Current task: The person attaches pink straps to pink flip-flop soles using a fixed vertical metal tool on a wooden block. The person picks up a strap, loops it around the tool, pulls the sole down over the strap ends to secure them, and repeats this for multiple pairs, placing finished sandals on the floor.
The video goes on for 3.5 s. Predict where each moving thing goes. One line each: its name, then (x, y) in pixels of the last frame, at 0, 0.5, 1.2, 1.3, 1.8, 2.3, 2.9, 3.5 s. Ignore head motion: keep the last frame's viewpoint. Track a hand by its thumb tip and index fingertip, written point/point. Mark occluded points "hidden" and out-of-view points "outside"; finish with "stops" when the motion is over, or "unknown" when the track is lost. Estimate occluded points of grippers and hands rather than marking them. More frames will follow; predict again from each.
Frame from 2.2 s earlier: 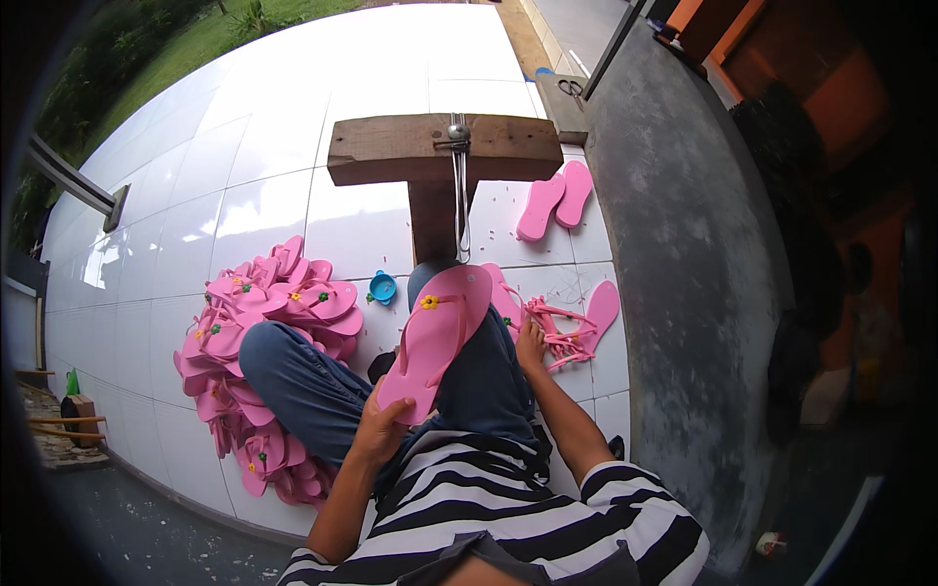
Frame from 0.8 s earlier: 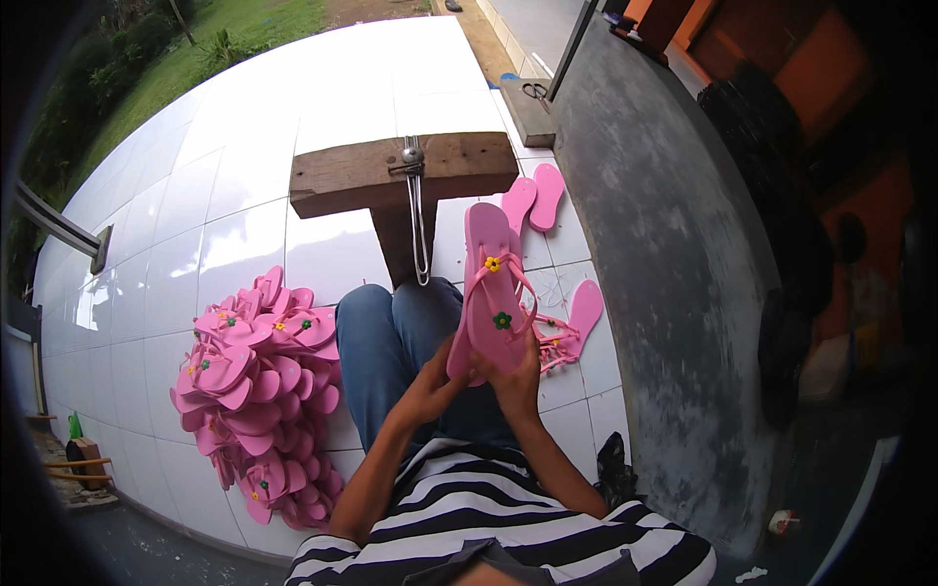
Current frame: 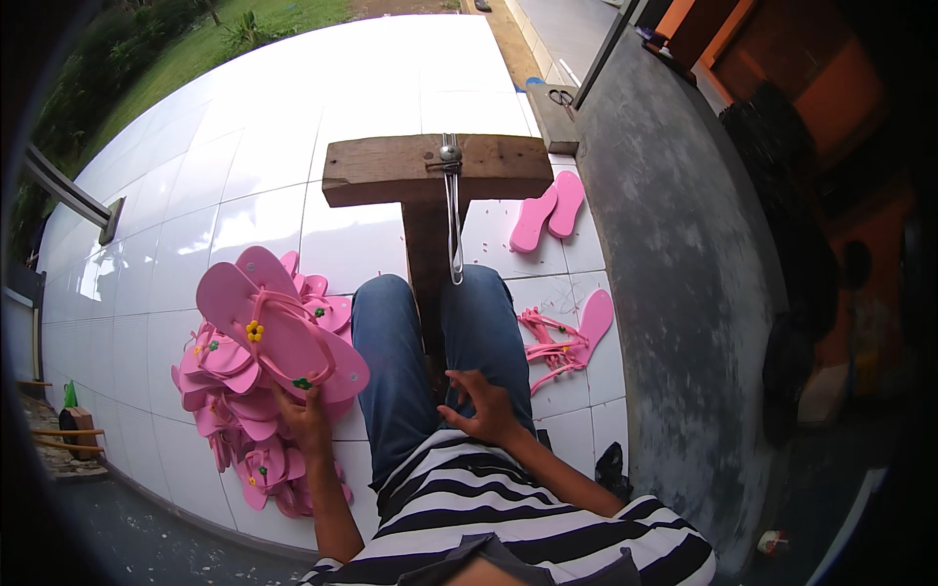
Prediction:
pink flip-flop with yellow flower: (267, 331) (196, 448) hidden hidden hidden hidden hidden hidden
pink flip-flop with green flower: (305, 331) (204, 451) hidden hidden hidden hidden hidden hidden
pink flip-flop sole: (532, 218) (532, 218) (532, 218) (532, 218) (532, 218) (515, 227) (522, 227) (532, 317)
left hand: (311, 379)/(275, 362) (196, 449)/(197, 445) (186, 392)/(191, 405) (194, 338)/(205, 346) (405, 172)/(401, 110) (393, 153)/(405, 120) (401, 151)/(407, 123) (469, 366)/(452, 295)
right hand: (443, 411)/(450, 371) (445, 402)/(446, 380) (535, 331)/(530, 329) (554, 325)/(555, 325) (526, 255)/(552, 247) (509, 245)/(527, 229) (519, 238)/(549, 238) (485, 375)/(529, 329)

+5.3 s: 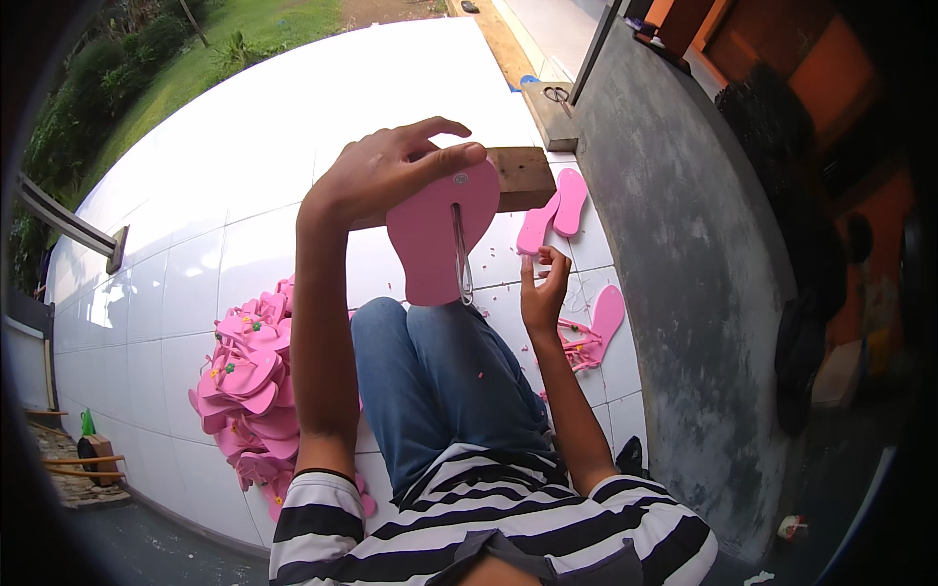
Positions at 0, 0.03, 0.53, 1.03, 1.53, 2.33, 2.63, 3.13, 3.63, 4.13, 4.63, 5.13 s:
pink flip-flop sole: (604, 321) (604, 321) (604, 321) (604, 321) (638, 322) (626, 312) (501, 346) (481, 313) (475, 288) (458, 235) (465, 230) (465, 230)
left hand: (475, 153)/(451, 143) (477, 153)/(455, 147) (473, 139)/(457, 146) (474, 131)/(451, 146) (477, 136)/(453, 147) (482, 302)/(443, 235) (469, 361)/(466, 338) (452, 326)/(425, 313) (461, 293)/(438, 261) (433, 215)/(398, 188) (444, 228)/(409, 154) (409, 284)/(359, 240)
right hand: (532, 264)/(549, 254) (543, 270)/(558, 261) (516, 370)/(518, 357) (584, 343)/(609, 350) (628, 340)/(633, 345) (620, 321)/(645, 301) (502, 364)/(520, 336) (490, 331)/(505, 306) (477, 307)/(505, 239) (473, 233)/(501, 202) (500, 248)/(529, 225) (505, 293)/(513, 265)

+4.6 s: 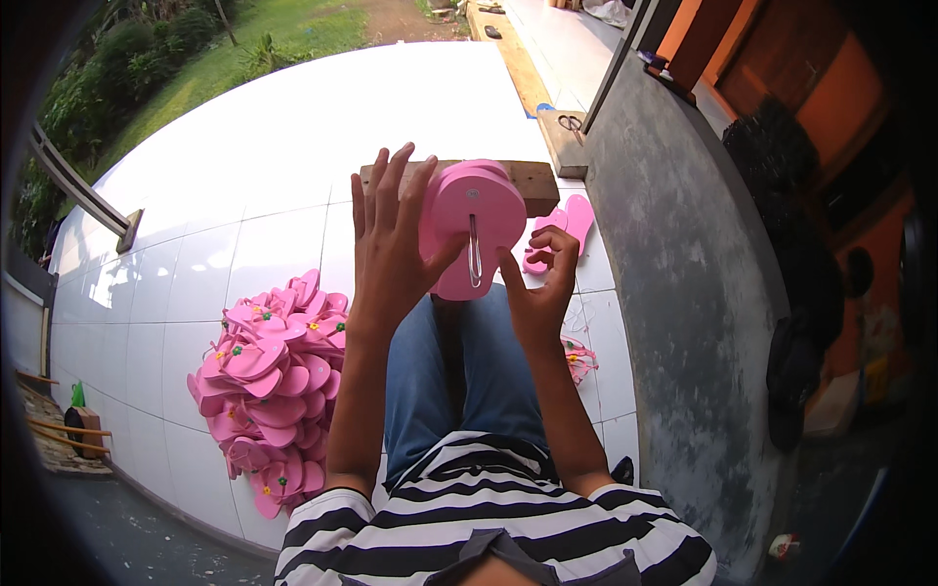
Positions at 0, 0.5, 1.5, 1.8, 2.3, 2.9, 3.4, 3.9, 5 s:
pink flip-flop sole: (544, 239) (544, 239) hidden hidden hidden hidden (566, 327) (507, 318) (588, 294)
left hand: (453, 231)/(429, 160) (418, 279)/(376, 235) (492, 101)/(487, 146) (468, 187)/(478, 142) (486, 154)/(479, 150) (517, 158)/(497, 136) (480, 384)/(444, 323) (481, 334)/(472, 302) (411, 127)/(424, 143)
right hand: (503, 252)/(531, 233) (505, 299)/(514, 275) (520, 278)/(526, 262) (512, 287)/(519, 276) (518, 277)/(528, 270) (530, 263)/(547, 263) (490, 391)/(539, 343) (509, 338)/(527, 307) (594, 361)/(608, 351)

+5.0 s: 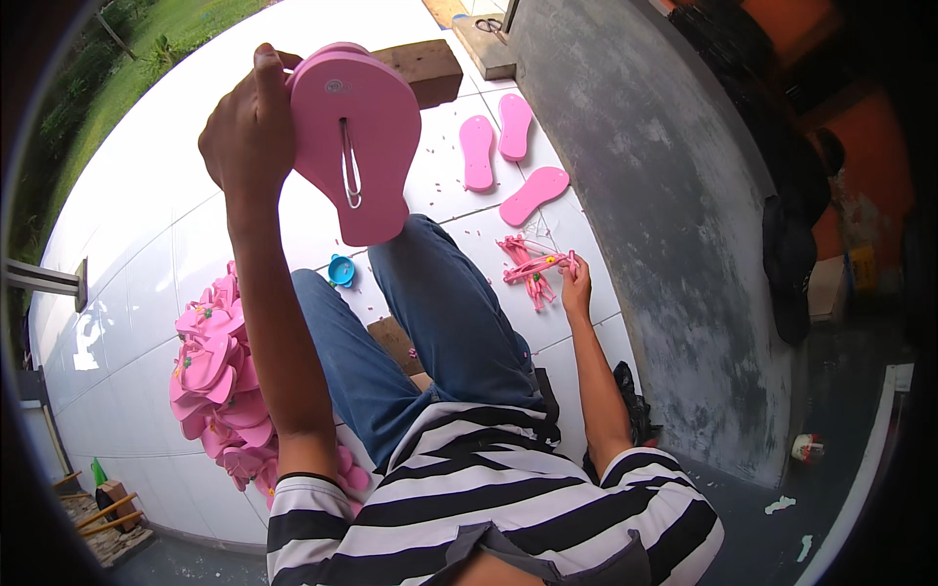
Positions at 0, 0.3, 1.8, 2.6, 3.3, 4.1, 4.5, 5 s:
pink flip-flop sole: (356, 144) (356, 144) (356, 144) (356, 144) (358, 139) (377, 162) (383, 185) (382, 181)
pink strap with yellow flower: (544, 265) (545, 251) (453, 403) (432, 403) stops
pink strap with green flower: (548, 256) (570, 249) (492, 389) (420, 190) (373, 209) (409, 228) (406, 230) (418, 265)
left hand: (257, 52)/(293, 69) (255, 59)/(278, 65) (425, 419)/(416, 422) (388, 318)/(382, 294) (322, 126)/(325, 70) (349, 150)/(347, 128) (354, 176)/(348, 152) (350, 172)/(348, 146)
right hand: (564, 266)/(577, 252) (594, 247)/(586, 252) (539, 380)/(530, 372) (429, 193)/(413, 189) (383, 210)/(384, 201) (381, 147)/(385, 119) (384, 174)/(390, 153) (372, 194)/(343, 131)

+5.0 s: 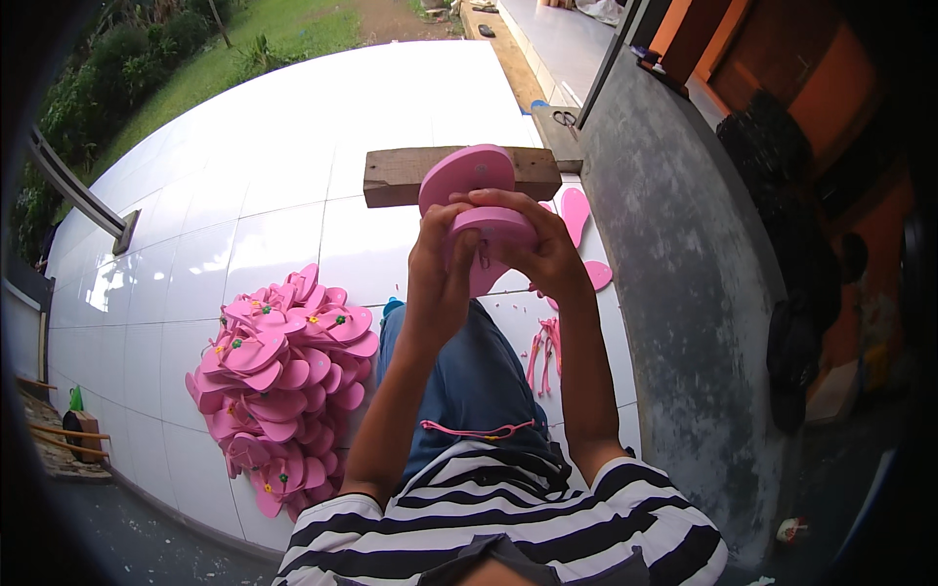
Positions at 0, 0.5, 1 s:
pink flip-flop sole: (488, 245) (481, 264) (487, 355)
pink strap with green flower: (502, 313) (505, 341) (538, 374)
left hand: (472, 231)/(472, 212) (465, 248)/(471, 230) (476, 343)/(466, 319)
right hand: (486, 253)/(474, 200) (480, 256)/(476, 228) (505, 359)/(529, 337)

